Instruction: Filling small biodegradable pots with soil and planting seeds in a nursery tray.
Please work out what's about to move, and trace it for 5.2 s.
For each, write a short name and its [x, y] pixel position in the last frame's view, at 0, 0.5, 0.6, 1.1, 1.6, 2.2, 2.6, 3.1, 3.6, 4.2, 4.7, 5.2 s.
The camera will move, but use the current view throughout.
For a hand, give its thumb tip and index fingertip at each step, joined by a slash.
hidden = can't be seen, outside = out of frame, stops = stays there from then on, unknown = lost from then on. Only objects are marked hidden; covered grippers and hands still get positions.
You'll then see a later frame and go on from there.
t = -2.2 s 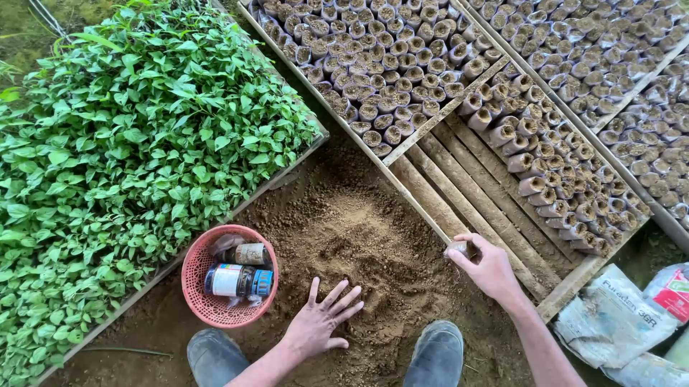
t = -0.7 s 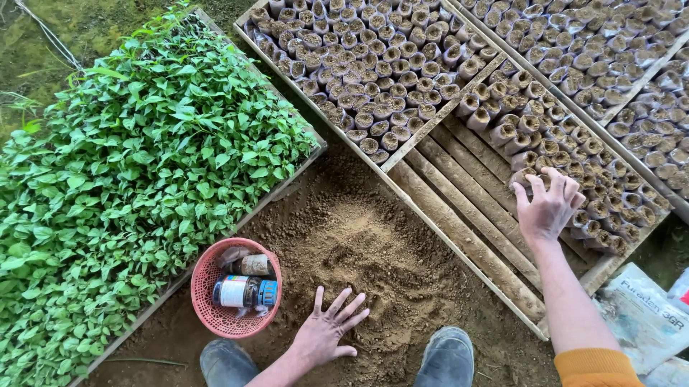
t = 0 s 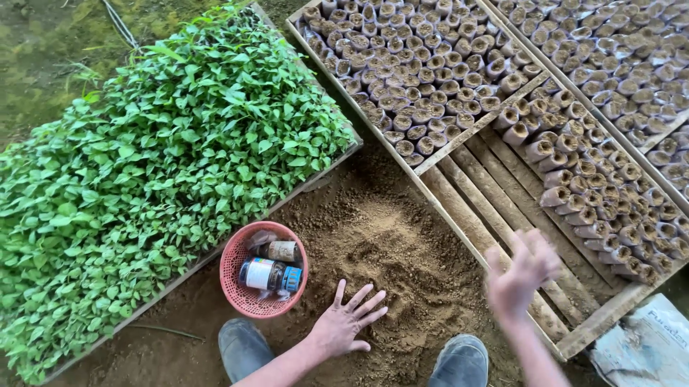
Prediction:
left hand: [371, 350]/[389, 308] [358, 311]/[334, 275] [362, 313]/[341, 275] [373, 330]/[376, 294] [347, 314]/[364, 297] [350, 306]/[361, 294] [248, 306]/[259, 295] [271, 310]/[280, 313] [283, 298]/[266, 307] [279, 296]/[276, 304] [262, 301]/[260, 308] [268, 305]/[274, 286]
right hand: [492, 244]/[511, 234] [369, 309]/[400, 280] [363, 305]/[389, 275] [362, 324]/[365, 293] [352, 326]/[357, 295] [347, 340]/[350, 302] [351, 337]/[352, 300] [351, 341]/[351, 305] [351, 341]/[351, 305] [351, 341]/[351, 305] [357, 336]/[367, 302] [376, 334]/[382, 306]

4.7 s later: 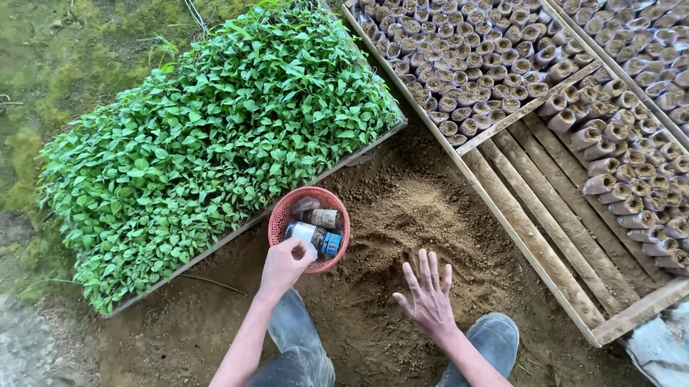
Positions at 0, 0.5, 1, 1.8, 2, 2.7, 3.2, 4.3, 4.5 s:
small clear plastic bag pot: hidden hidden hidden hidden hidden hidden [321, 254] [415, 259] [427, 263]
left hand: [310, 252]/[308, 258] [313, 258]/[320, 242] [319, 256]/[318, 251] [311, 250]/[307, 256] [320, 256]/[314, 255] [321, 255]/[310, 254] [309, 257]/[315, 264] [407, 235]/[426, 228] [427, 259]/[429, 237]
right hand: [393, 295]/[406, 262] [411, 296]/[420, 268] [420, 294]/[440, 262] [414, 294]/[436, 263] [414, 294]/[435, 263] [414, 293]/[435, 262] [414, 293]/[435, 262] [418, 273]/[417, 259] [428, 273]/[426, 259]

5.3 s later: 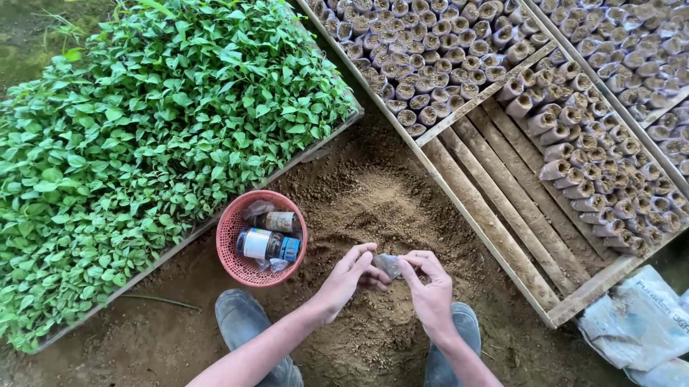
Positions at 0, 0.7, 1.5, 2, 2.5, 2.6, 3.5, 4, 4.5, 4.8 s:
small clear plastic bag pot: [389, 266] [374, 268] [345, 278] [354, 260] [360, 261] [359, 261] [349, 261] [362, 267] [350, 263] [347, 259]
left hand: [369, 253]/[379, 247] [374, 262]/[370, 240] [371, 340]/[361, 292] [373, 308]/[351, 282] [380, 311]/[359, 285] [377, 311]/[357, 284] [370, 311]/[349, 285] [373, 303]/[361, 282] [368, 313]/[347, 290] [369, 308]/[349, 284]
right hand: [400, 265]/[398, 257] [386, 271]/[382, 269] [354, 282]/[354, 244] [386, 258]/[377, 253] [377, 284]/[381, 248] [379, 279]/[374, 257] [350, 290]/[373, 249] [379, 289]/[365, 259] [358, 285]/[378, 242] [368, 275]/[356, 266]

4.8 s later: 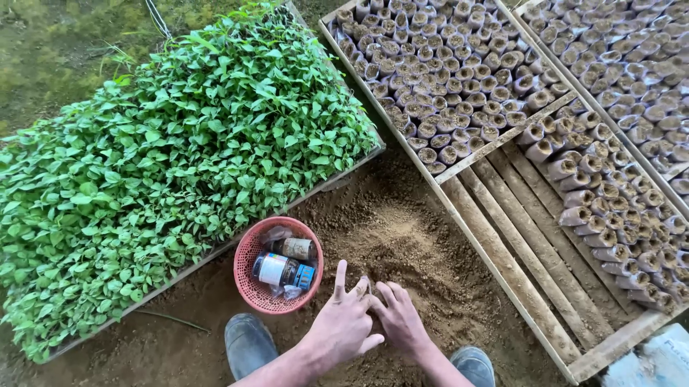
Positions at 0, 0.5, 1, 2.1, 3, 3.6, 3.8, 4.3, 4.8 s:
small clear plastic bag pot: [364, 288] [384, 294] [371, 289] [375, 296] [373, 307] [367, 301] [372, 303] stops
left hand: [384, 341]/[364, 314] [390, 338]/[387, 305] [389, 346]/[363, 314] [383, 340]/[370, 319] [376, 297]/[381, 305] [365, 288]/[373, 296] [370, 285]/[375, 297] [380, 292]/[386, 297] [381, 288]/[387, 299]
right hand: [382, 306]/[370, 295] [391, 319]/[386, 291] [387, 323]/[424, 290] [396, 316]/[380, 287] [371, 325]/[368, 316] [393, 297]/[390, 281] [372, 313]/[369, 292] [394, 322]/[377, 299] [386, 322]/[380, 308]

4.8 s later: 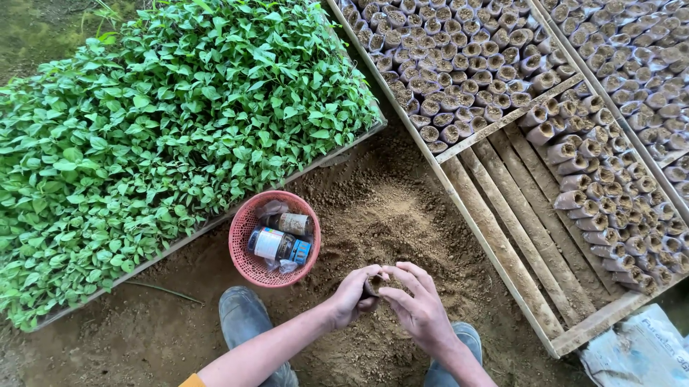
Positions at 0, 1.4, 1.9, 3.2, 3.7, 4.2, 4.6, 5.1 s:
small clear plastic bag pot: [375, 285] [373, 280] [373, 281] [374, 278] [374, 280] [371, 282] [366, 277] [361, 272]
left hand: [380, 268]/[386, 279] [374, 268]/[381, 272] [371, 266]/[379, 274] [373, 268]/[371, 279] [375, 263]/[377, 278] [376, 270]/[380, 278] [370, 265]/[372, 275] [359, 256]/[366, 267]
right hand: [385, 301]/[380, 287] [377, 297]/[390, 260] [368, 307]/[366, 275] [375, 306]/[365, 289] [380, 291]/[377, 281] [375, 302]/[374, 282] [366, 308]/[363, 275] [396, 279]/[389, 267]

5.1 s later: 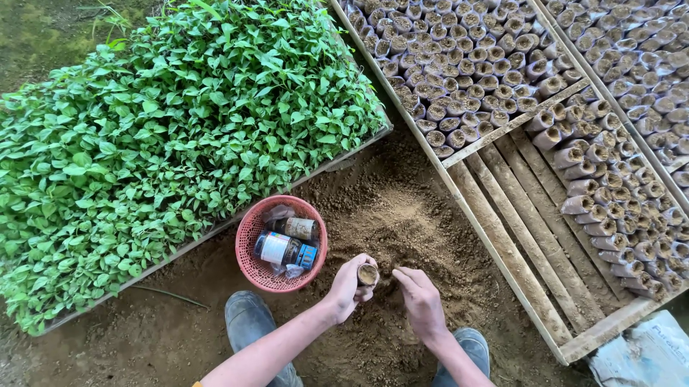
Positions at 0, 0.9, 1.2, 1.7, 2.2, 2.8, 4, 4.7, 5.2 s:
small clear plastic bag pot: [367, 276] [377, 282] [375, 282] [376, 284] [378, 282] [375, 281] [563, 221] [571, 182] [577, 181]
left hand: [365, 259]/[372, 271] [379, 271]/[384, 276] [377, 268]/[381, 275] [375, 268]/[381, 276] [382, 270]/[385, 276] [379, 269]/[384, 275] [404, 269]/[411, 296] [397, 303]/[398, 299] [401, 295]/[396, 302]
right hand: [402, 283]/[396, 271] [374, 303]/[377, 270] [373, 311]/[382, 271] [367, 315]/[370, 276] [368, 320]/[375, 276] [370, 312]/[376, 279] [550, 220]/[545, 225] [561, 188]/[566, 172] [566, 184]/[591, 180]

